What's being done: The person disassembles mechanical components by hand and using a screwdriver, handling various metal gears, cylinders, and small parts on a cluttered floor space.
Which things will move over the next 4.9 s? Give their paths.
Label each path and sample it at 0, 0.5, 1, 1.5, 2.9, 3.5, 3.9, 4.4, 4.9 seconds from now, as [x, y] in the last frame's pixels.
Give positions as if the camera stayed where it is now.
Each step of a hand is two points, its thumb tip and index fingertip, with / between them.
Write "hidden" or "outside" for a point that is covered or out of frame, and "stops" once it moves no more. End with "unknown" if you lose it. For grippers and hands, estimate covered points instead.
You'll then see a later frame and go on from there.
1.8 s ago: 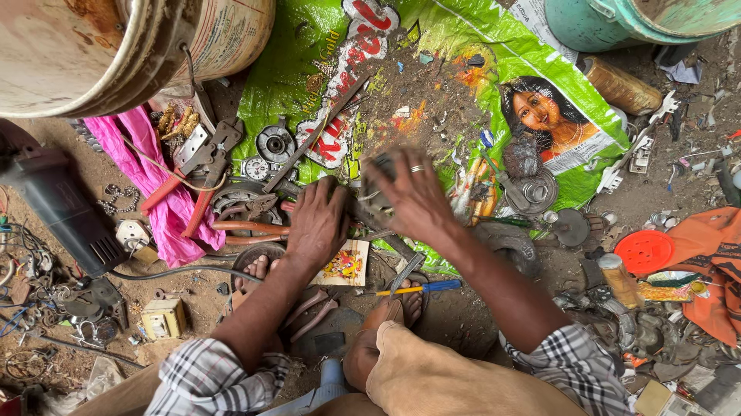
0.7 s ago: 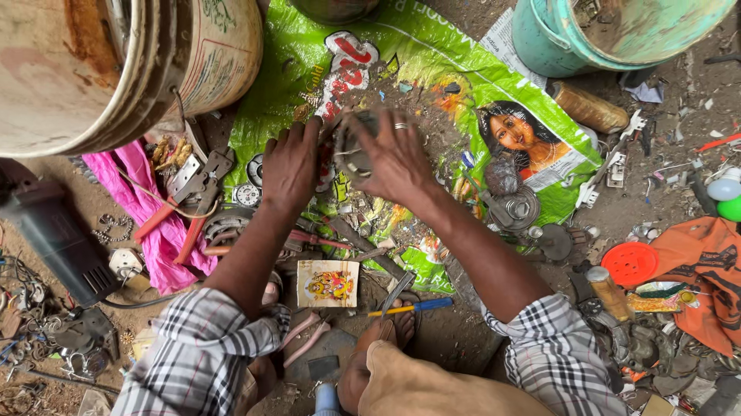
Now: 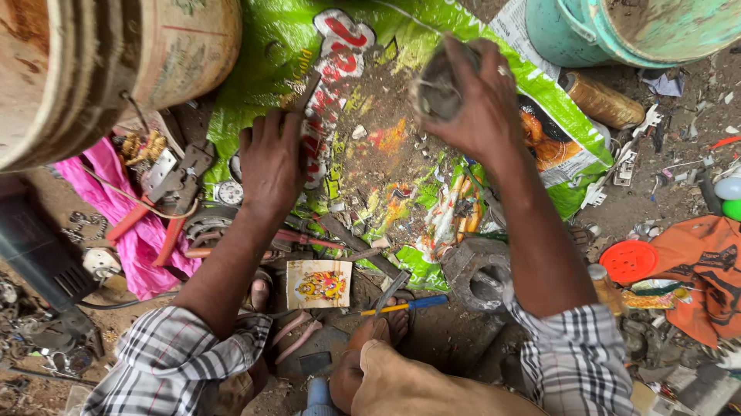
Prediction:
round metal housing plate: [438, 90] [414, 177] [420, 214] [435, 179] [331, 116] [383, 185] [539, 158] [525, 214] [493, 210]
dark ring magnet: [456, 72] [433, 175] [439, 217] [445, 174] [338, 103] [393, 175] [561, 165] [541, 224] [508, 218]
left hand: [294, 148]/[296, 121] [356, 176]/[357, 157] [396, 217]/[401, 208] [254, 125]/[250, 112] [351, 239]/[352, 220] [349, 252]/[349, 234] [411, 214]/[413, 200] [436, 181]/[444, 176] [403, 185]/[405, 183]
right hand: [425, 126]/[450, 36] [403, 213]/[427, 133] [431, 257]/[425, 175] [412, 209]/[442, 140] [317, 151]/[320, 79] [362, 212]/[372, 156] [524, 186]/[580, 125] [513, 238]/[558, 186] [478, 239]/[523, 179]

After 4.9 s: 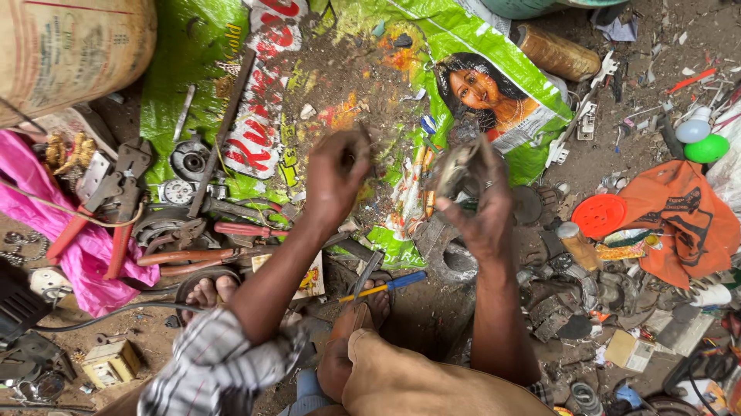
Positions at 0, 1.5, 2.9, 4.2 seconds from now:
round metal housing plate: [455, 171] [434, 171] [350, 155] [297, 65]
dark ring magnet: [471, 178] [452, 173] [359, 145] [303, 44]
left hand: [366, 158]/[367, 156] outside [301, 187]/[295, 159] [306, 216]/[302, 196]
right hand: [442, 203]/[483, 136] [414, 199]/[462, 134] [341, 187]/[346, 118] [287, 97]/[281, 15]

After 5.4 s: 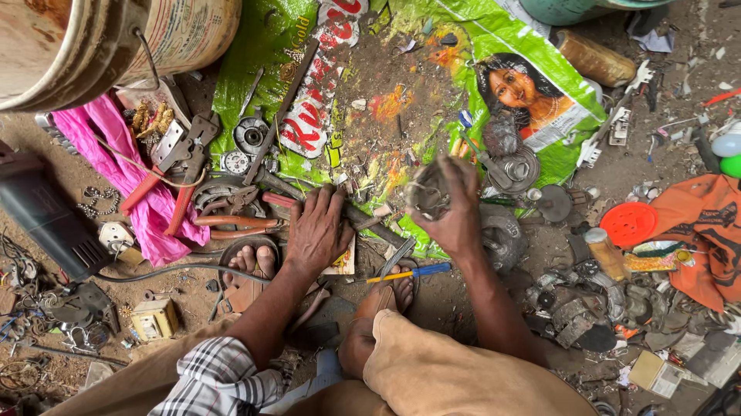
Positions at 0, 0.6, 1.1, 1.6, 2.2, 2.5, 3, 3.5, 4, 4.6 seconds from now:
round metal housing plate: [428, 192] [457, 192] [483, 191] [410, 201] [360, 113] [405, 65] [461, 111] [440, 202] [403, 201] [399, 203]
dark ring magnet: [437, 188] [471, 197] [499, 194] [416, 193] [365, 105] [414, 55] [473, 107] hidden hidden [413, 204]
left hand: [346, 223]/[341, 192] [376, 233]/[361, 197] [363, 211]/[360, 197] [369, 223]/[360, 192] [363, 220]/[350, 190] [366, 221]/[353, 188] [365, 212]/[351, 179] [396, 190]/[408, 188] [383, 194]/[390, 197] [386, 206]/[386, 203]
right hand: [408, 212]/[438, 159] [434, 215]/[460, 163] [488, 220]/[506, 162] [393, 223]/[400, 173] [347, 142]/[353, 83] [390, 100]/[408, 32] [439, 133]/[480, 76] [483, 187]/[439, 174] [398, 215]/[397, 196] [422, 197]/[417, 183]

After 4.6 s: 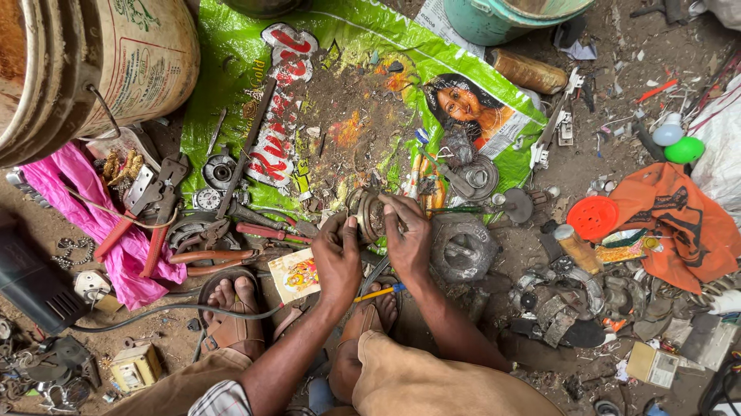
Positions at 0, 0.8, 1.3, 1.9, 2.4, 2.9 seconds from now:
round metal housing plate: [366, 215] [378, 191] [355, 194] [323, 179] [299, 134] [280, 134]
dark ring magnet: [380, 215] [396, 209] [470, 151] [517, 108] [486, 164] [476, 187]
left hand: [354, 220]/[355, 217] [375, 231]/[376, 214] [357, 219]/[354, 217] [316, 193]/[312, 191] [277, 132]/[274, 127] [309, 186]/[290, 149]
right hand: [387, 207]/[382, 195] [399, 212]/[396, 199] [476, 138]/[459, 148] [495, 97]/[503, 85] [471, 185]/[489, 153] [475, 182]/[484, 166]

